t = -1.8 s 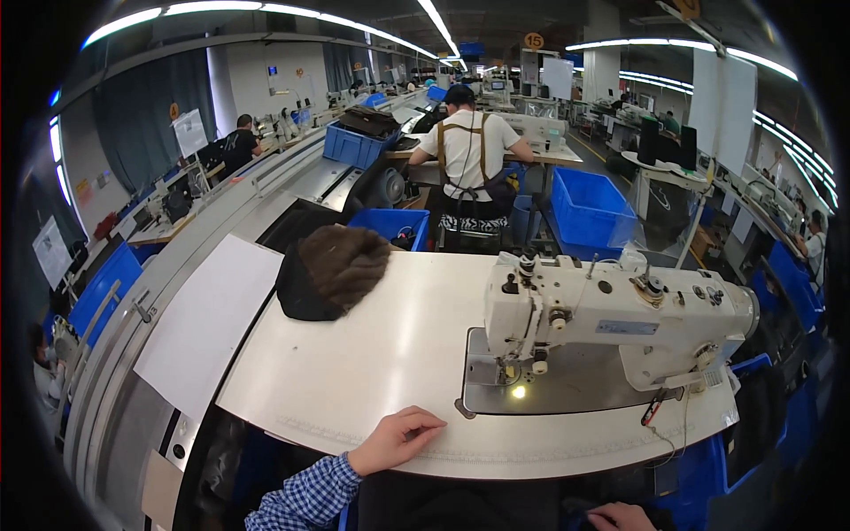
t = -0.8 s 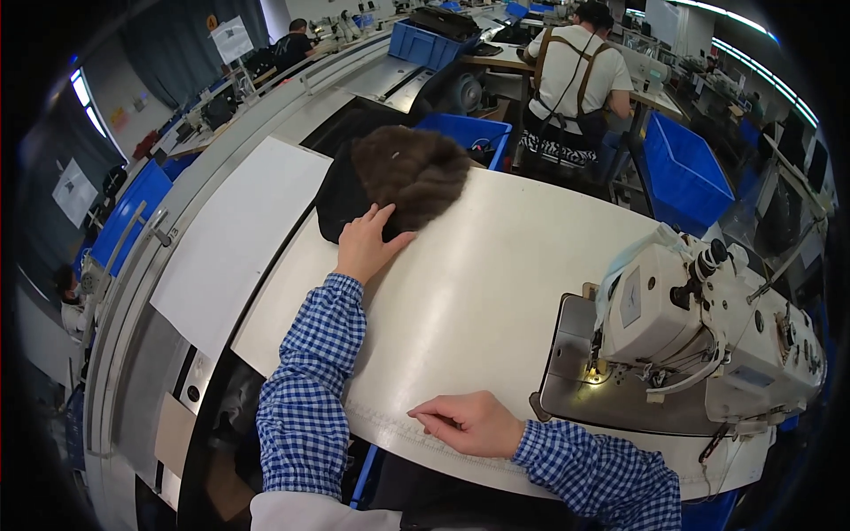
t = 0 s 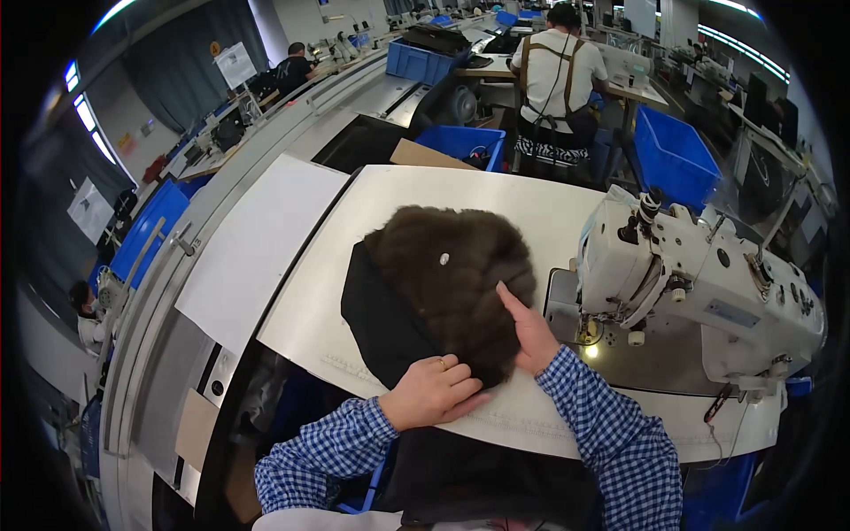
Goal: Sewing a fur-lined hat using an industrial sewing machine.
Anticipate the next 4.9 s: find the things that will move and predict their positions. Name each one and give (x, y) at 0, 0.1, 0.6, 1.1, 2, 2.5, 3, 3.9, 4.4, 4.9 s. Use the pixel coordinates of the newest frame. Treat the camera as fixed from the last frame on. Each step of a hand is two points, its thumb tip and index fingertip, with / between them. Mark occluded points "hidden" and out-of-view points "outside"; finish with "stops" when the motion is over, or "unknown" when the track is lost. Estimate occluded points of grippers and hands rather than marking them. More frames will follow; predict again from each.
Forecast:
brown fur hat piece with black fabric band: (436, 295) (435, 291) (434, 333) (400, 320) (437, 299) (441, 297) (458, 301) (473, 302) stops
left hand: (474, 395)/(469, 382) (478, 368)/(474, 346) (469, 307)/(465, 274) (475, 335)/(469, 317) (472, 408)/(484, 349) (504, 374)/(496, 318) (413, 322)/(393, 283) (334, 465)/(324, 462) (345, 490)/(334, 478) (336, 488)/(332, 478)
right hand: (500, 286)/(475, 288) (495, 298)/(484, 291) (502, 291)/(483, 291) (488, 315)/(465, 277) (516, 407)/(503, 390) (528, 393)/(520, 379) (528, 401)/(518, 374) (558, 395)/(548, 374) (558, 383)/(547, 368) (559, 382)/(547, 370)

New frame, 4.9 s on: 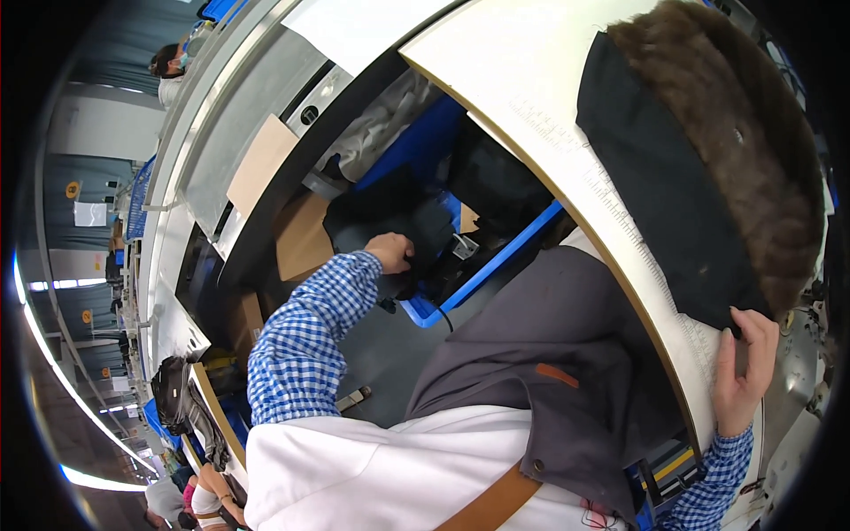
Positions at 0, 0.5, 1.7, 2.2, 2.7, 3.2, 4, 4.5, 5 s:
brown fur hat piece with black fabric band: (704, 166) (704, 166) (711, 162) (728, 90) (700, 180) (676, 106) (660, 88) (527, 183) (518, 191)
dark teal and black fabric panel: (382, 223) (384, 227) (345, 218) (715, 271) (667, 367) (697, 380) (696, 365) (715, 354) (716, 348)
left hand: (405, 271)/(407, 257) (403, 280)/(404, 270) (243, 140)/(253, 96) (781, 280)/(780, 253) (692, 354)/(730, 318) (744, 360)/(761, 344) (732, 328)/(748, 303) (757, 317)/(771, 300) (751, 321)/(771, 307)
right hand: (734, 337)/(739, 314) (736, 337)/(740, 314) (711, 340)/(738, 314) (652, 380)/(663, 368) (697, 446)/(701, 446) (736, 351)/(736, 344) (731, 371)/(736, 336) stops

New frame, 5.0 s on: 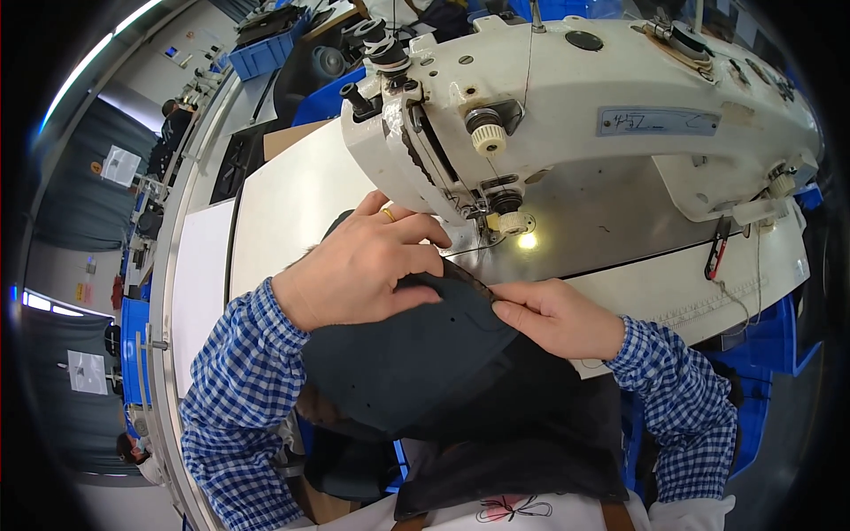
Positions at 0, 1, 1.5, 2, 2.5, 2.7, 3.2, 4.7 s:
brown fur hat piece with black fabric band: (313, 402) (296, 271) (292, 273) (295, 269) (292, 273) (293, 276) (286, 280) (289, 286)
left hand: (432, 302)/(428, 276) (458, 316)/(444, 292) (460, 310)/(447, 287) (462, 315)/(458, 292) (467, 316)/(469, 307) (469, 321)/(471, 311) (469, 309)/(466, 304) (463, 308)/(473, 290)
right hand: (497, 310)/(478, 299) (493, 318)/(480, 314) (507, 310)/(487, 301) (501, 326)/(491, 302) (501, 306)/(494, 306) (501, 318)/(493, 308) (509, 324)/(491, 310) (505, 330)/(487, 306)

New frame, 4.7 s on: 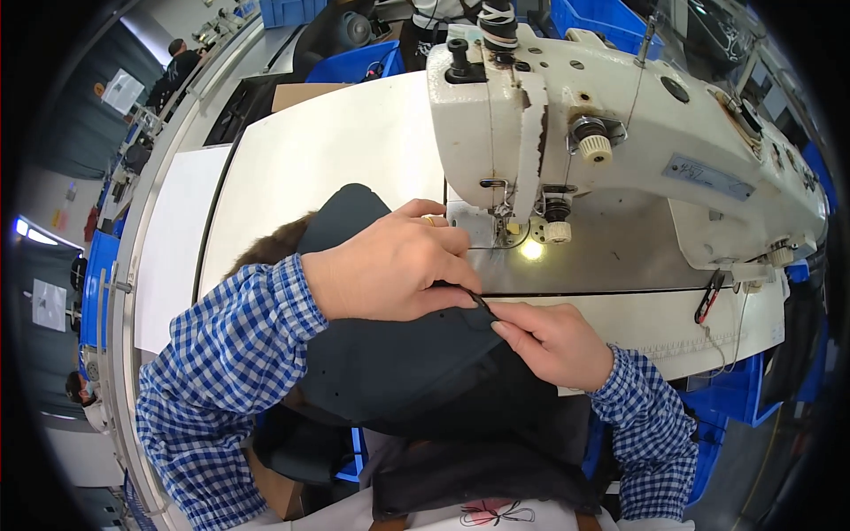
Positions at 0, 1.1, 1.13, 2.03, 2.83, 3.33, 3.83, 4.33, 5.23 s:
brown fur hat piece with black fabric band: (276, 246) (245, 200) (258, 190) (298, 182) (294, 174) (289, 217) (299, 246) (279, 238) (268, 253)
dark teal and black fabric panel: (405, 352) (382, 302) (384, 299) (428, 280) (426, 282) (387, 227) (414, 220) (355, 279) (318, 286)
left hand: (460, 303)/(473, 287) (439, 225)/(441, 213) (441, 225)/(444, 215) (482, 201)/(505, 167) (415, 221)/(434, 163) (460, 292)/(483, 263) (540, 296)/(532, 281) (468, 300)/(487, 256) (430, 315)/(449, 282)
right hand: (498, 333)/(483, 305) (465, 284)/(469, 281) (468, 283)/(472, 282) (509, 269)/(517, 289) (480, 321)/(491, 361) (522, 311)/(504, 285) (576, 313)/(555, 306) (507, 350)/(496, 338) (500, 329)/(495, 290)

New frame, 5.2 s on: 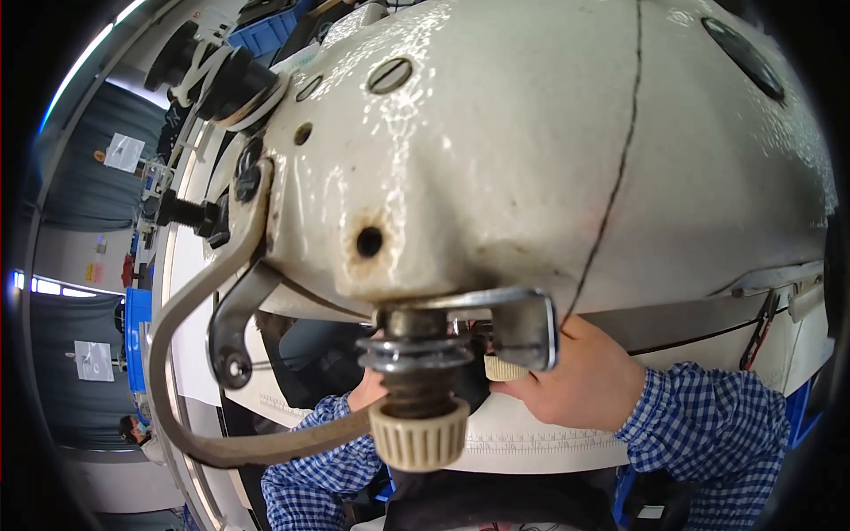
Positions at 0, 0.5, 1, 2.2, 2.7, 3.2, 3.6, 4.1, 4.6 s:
brown fur hat piece with black fabric band: (272, 329) (282, 331) (292, 333) (274, 269) (275, 259) (277, 263) stops
dark teal and black fabric panel: (325, 352) (346, 351) (340, 347) (358, 291) (365, 293) (358, 301) (360, 297) (342, 323) (363, 311)
left hand: (446, 360)/(460, 327) (450, 366)/(470, 334) (454, 365)/(478, 323) (465, 346)/(495, 305) (468, 338)/(495, 297) (484, 324)/(471, 299) (471, 310)/(471, 295) (470, 315)/(473, 305) (482, 355)/(494, 308)
right hand: (510, 382)/(502, 344) (514, 390)/(511, 361) (522, 385)/(516, 354) (536, 366)/(521, 345) (533, 376)/(523, 365) (549, 343)/(532, 324) (545, 322)/(534, 312) (542, 312)/(516, 290) (548, 310)/(527, 286)

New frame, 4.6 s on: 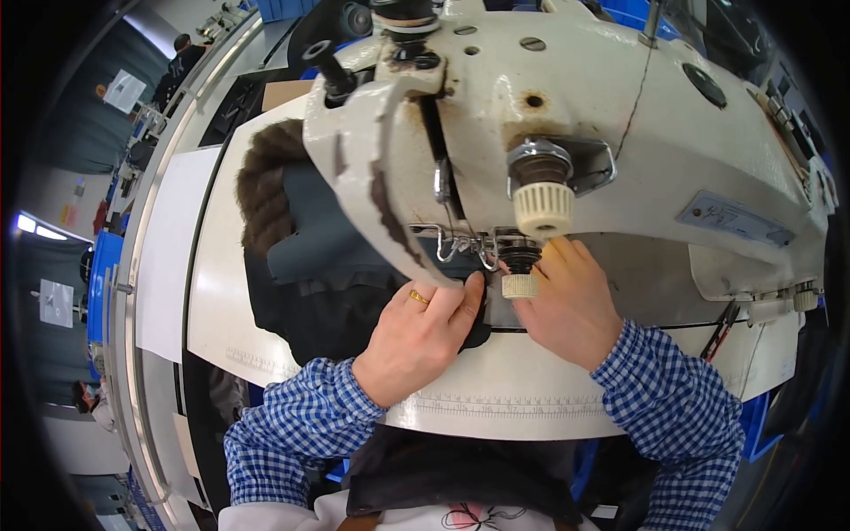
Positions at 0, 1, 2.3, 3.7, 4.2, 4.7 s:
brown fur hat piece with black fabric band: (266, 206) (272, 185) (261, 194) (255, 192) (258, 190) (245, 203)
dark teal and black fabric panel: (345, 265) (353, 246) (378, 250) (351, 250) (358, 239) (367, 252)
left hand: (454, 325)/(471, 281) (452, 308)/(469, 278) (445, 351)/(474, 323) (447, 324)/(479, 282) (453, 310)/(475, 275) (449, 352)/(473, 326)
right hand: (521, 289)/(505, 264) (526, 297)/(515, 274) (511, 403)/(490, 379) (494, 396)/(482, 372) (482, 380)/(459, 372) (496, 421)/(484, 403)

